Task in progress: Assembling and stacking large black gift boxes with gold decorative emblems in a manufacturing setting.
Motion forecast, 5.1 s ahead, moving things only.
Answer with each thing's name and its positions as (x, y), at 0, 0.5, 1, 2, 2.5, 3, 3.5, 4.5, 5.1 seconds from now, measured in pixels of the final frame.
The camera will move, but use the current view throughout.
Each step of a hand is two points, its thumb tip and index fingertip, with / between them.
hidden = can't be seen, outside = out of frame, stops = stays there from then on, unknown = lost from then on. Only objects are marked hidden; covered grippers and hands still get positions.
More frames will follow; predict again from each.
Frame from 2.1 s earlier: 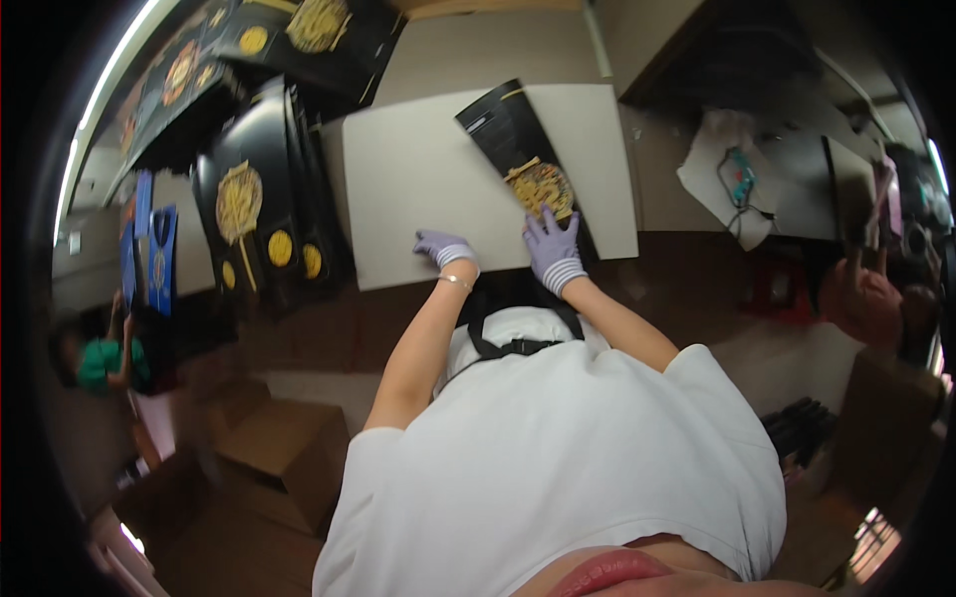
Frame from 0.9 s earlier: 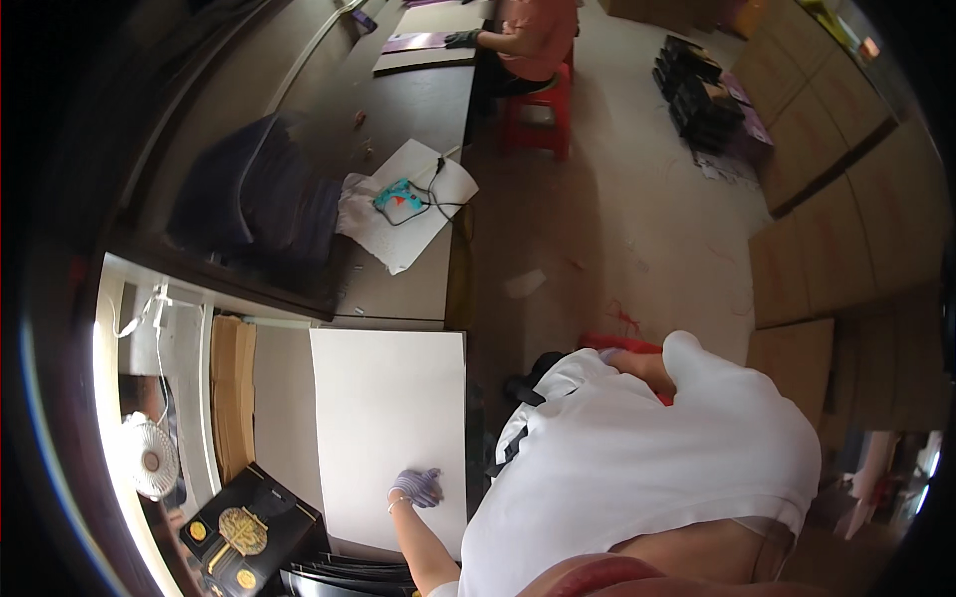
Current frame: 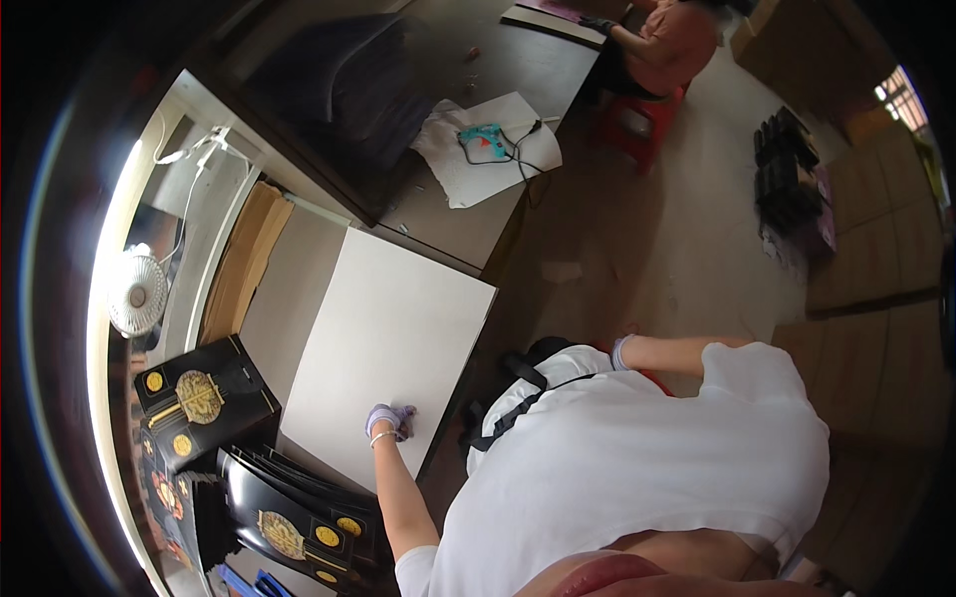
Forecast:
black gift box sheet with gold emblem and white back: (381, 355) (381, 355) (381, 355) (381, 355) (379, 372) (372, 386) (398, 311) (392, 345) (395, 347)
left hand: (415, 408)/(404, 429) (416, 413)/(403, 423) (413, 402)/(433, 440) (411, 397)/(448, 422) (417, 396)/(449, 417) (417, 399)/(452, 418) (380, 463)/(372, 466) (408, 372)/(387, 363) (400, 381)/(372, 374)
right hand: (599, 381)/(584, 370) (585, 396)/(573, 378) (593, 400)/(583, 378) (524, 304)/(513, 288) (438, 270)/(440, 243) (417, 292)/(405, 281) (539, 176)/(529, 173) (410, 343)/(394, 331) (393, 314)/(378, 299)

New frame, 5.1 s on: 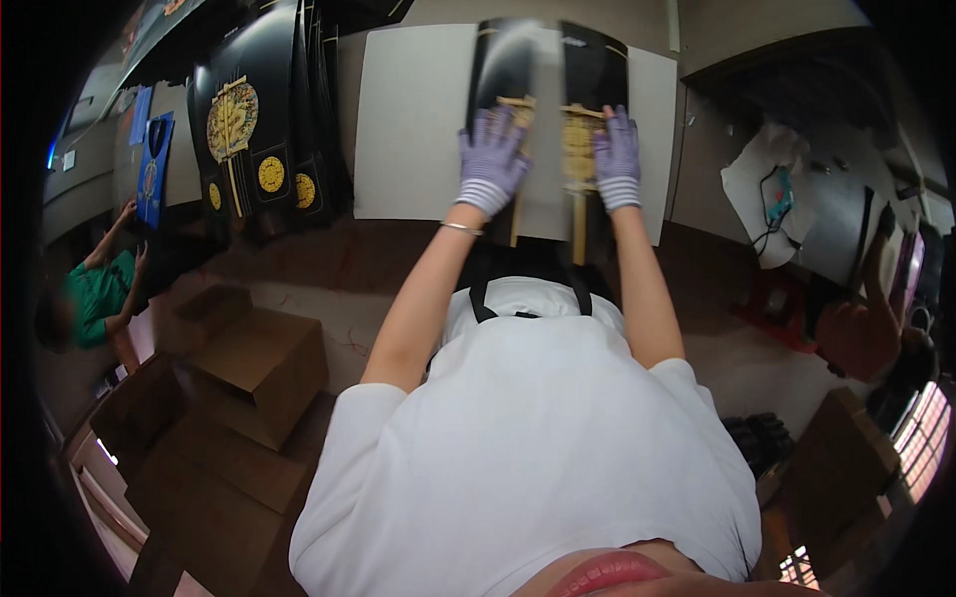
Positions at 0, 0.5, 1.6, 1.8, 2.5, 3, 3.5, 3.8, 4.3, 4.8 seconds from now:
black gift box sheet with gold emblem and white back: (548, 134) (544, 131) (541, 122) (524, 126) (535, 137) stops
left hand: (516, 159)/(509, 121) (421, 143)/(411, 109) (520, 129)/(511, 108) (444, 113)/(434, 85) (447, 111)/(432, 87) (517, 160)/(501, 120) (509, 173)/(498, 132) (471, 175)/(456, 142) (458, 225)/(464, 204) (486, 230)/(495, 209)
right hand: (597, 130)/(607, 106) (699, 172)/(690, 161) (562, 200)/(564, 151) (562, 200)/(564, 152) (543, 189)/(551, 156) (524, 171)/(536, 162) stops

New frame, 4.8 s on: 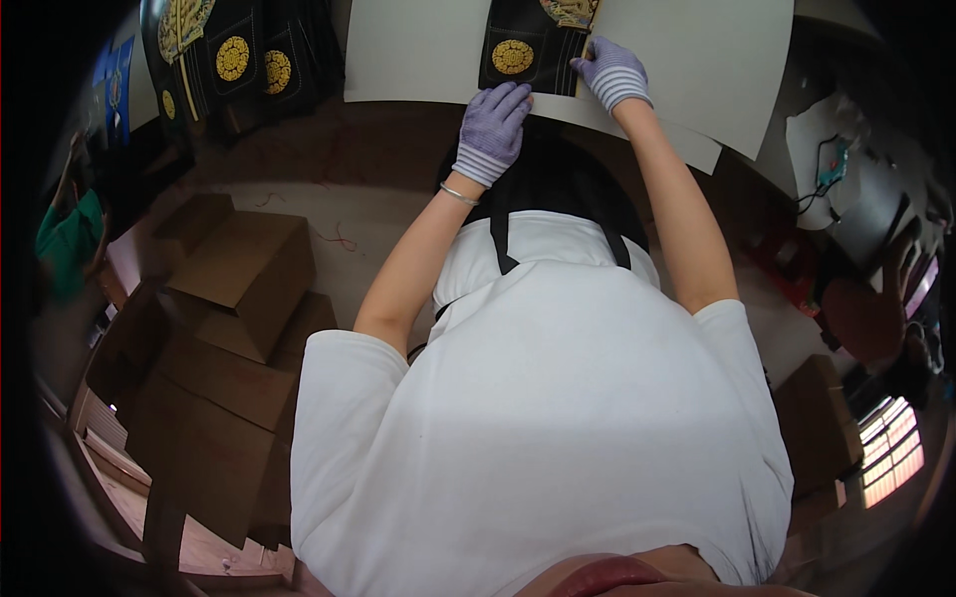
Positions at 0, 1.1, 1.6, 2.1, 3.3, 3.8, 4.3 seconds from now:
black gift box sheet with gold emblem and white back: (597, 27) (604, 14) (607, 11) (589, 5) outside (586, 7) (587, 15)
left hand: (516, 120)/(531, 97) (509, 90)/(521, 93) (484, 52)/(507, 62) outside (532, 21)/outside (541, 26)/outside (541, 31)/outside
right hand: (571, 62)/(589, 51) (573, 62)/(598, 62) (573, 70)/(596, 68) (570, 78)/(592, 78) (694, 66)/(705, 65) (710, 26)/(721, 15) (619, 22)/outside

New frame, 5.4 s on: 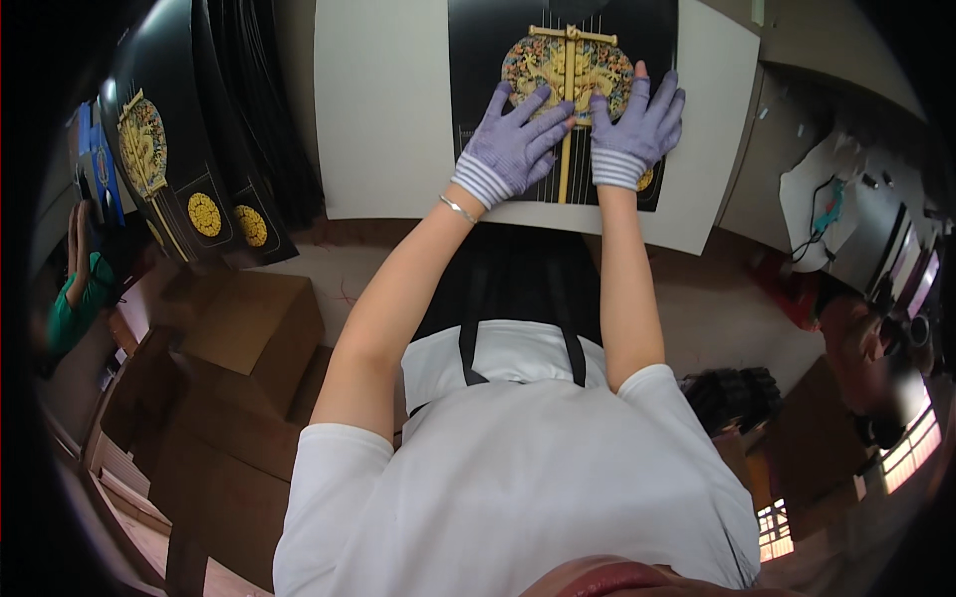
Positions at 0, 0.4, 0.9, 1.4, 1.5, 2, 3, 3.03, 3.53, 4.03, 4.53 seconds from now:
black gift box sheet with gold emblem and white back: (568, 81) (574, 59) (567, 50) (571, 49) (571, 47) (584, 44) (607, 37) (608, 41) (628, 112) (397, 160) (114, 204)
left hand: (548, 152)/(573, 118) (540, 154)/(569, 121) (542, 157)/(570, 121) (542, 157)/(567, 120) (541, 157)/(567, 121) (548, 141)/(572, 102) (541, 118)/(564, 82) (536, 116)/(559, 80) (521, 98)/(528, 60) (354, 200)/(323, 169) (174, 226)/(160, 222)
right hand: (593, 94)/(638, 62) (596, 64)/(595, 23) (601, 62)/(603, 22) (597, 58)/(602, 20) (597, 57)/(601, 19) (593, 58)/(603, 18) (593, 7)/outside (583, 35)/outside (610, 267)/(604, 245) (610, 156)/(600, 152) (294, 182)/(294, 133)

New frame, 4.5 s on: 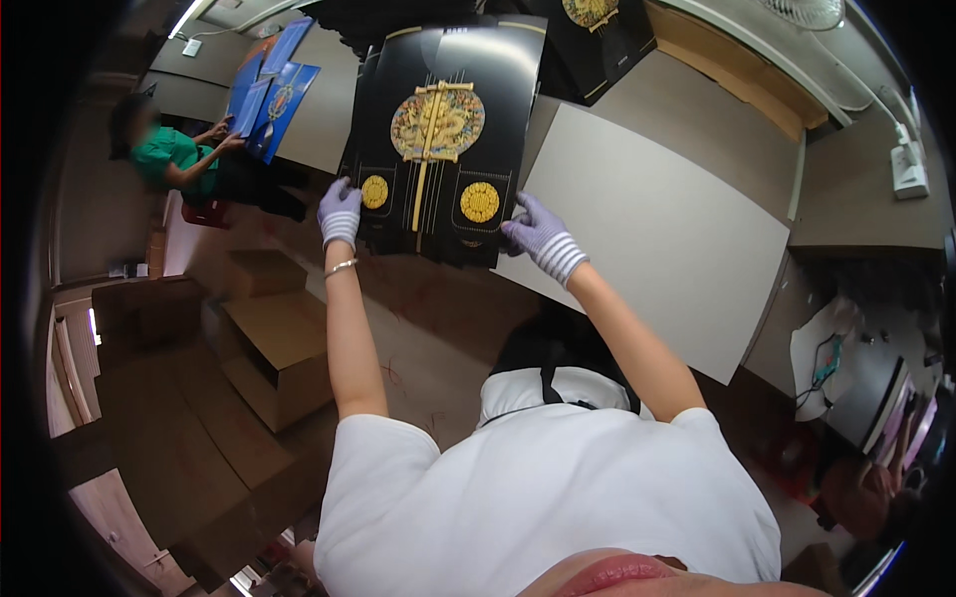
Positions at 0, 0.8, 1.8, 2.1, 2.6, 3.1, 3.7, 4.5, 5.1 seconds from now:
black gift box sheet with gold emblem and white back: (439, 125) (469, 123) (450, 128) stops
left hand: (360, 191)/(346, 179) (480, 142)/(473, 113) (419, 52)/(450, 42) (188, 259)/(220, 284) (189, 284)/(208, 303) (201, 304)/(210, 323) (158, 368)/(157, 390) (186, 426)/(178, 453) (308, 546)/(312, 566)
right hand: (503, 225)/(513, 197) (493, 176)/(492, 177) (634, 309)/(694, 289) stops

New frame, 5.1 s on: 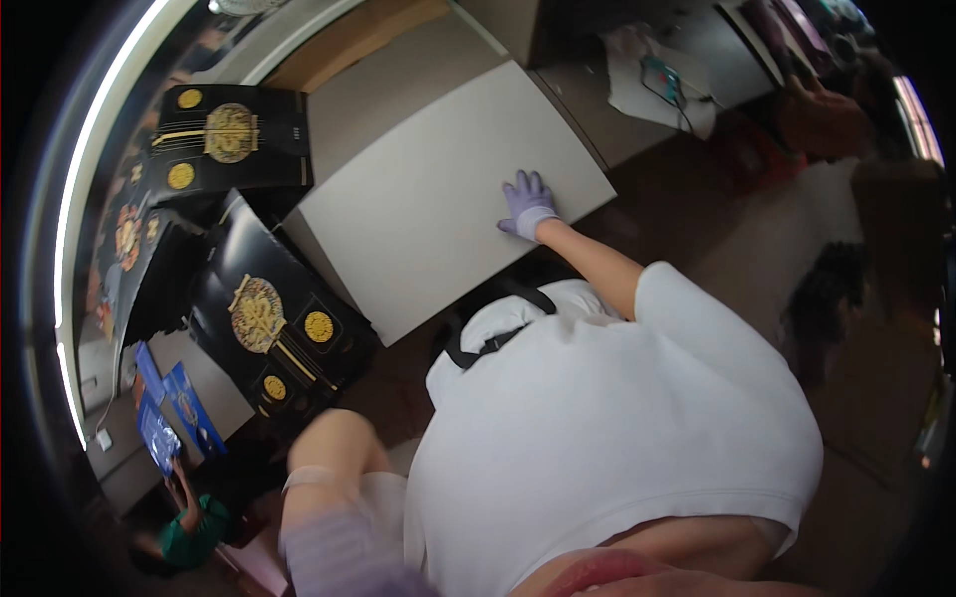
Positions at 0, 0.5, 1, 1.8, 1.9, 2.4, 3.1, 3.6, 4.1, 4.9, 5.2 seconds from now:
black gift box sheet with gold emblem and white back: (445, 197) (445, 197) (439, 198) (487, 169) (480, 169) (449, 197) (449, 204) (444, 202) (433, 198) (468, 211) (468, 210)
left hand: outside (465, 284)/(437, 272) (461, 294)/(438, 275) (358, 277)/(328, 290) (338, 281)/(323, 285) (418, 214)/(407, 195) (428, 210)/(399, 193) (398, 227)/(376, 215) (333, 278)/(336, 256) (444, 202)/(423, 187) (455, 215)/(434, 199)
right hand: (499, 223)/(507, 178) (550, 160)/(557, 140) (534, 157)/(546, 131) (654, 89)/(642, 67) (651, 93)/(639, 73) (468, 185)/(454, 169) (459, 188)/(446, 161) (467, 157)/(458, 134) (590, 88)/(578, 82) (476, 236)/(478, 223) (478, 237)/(475, 221)

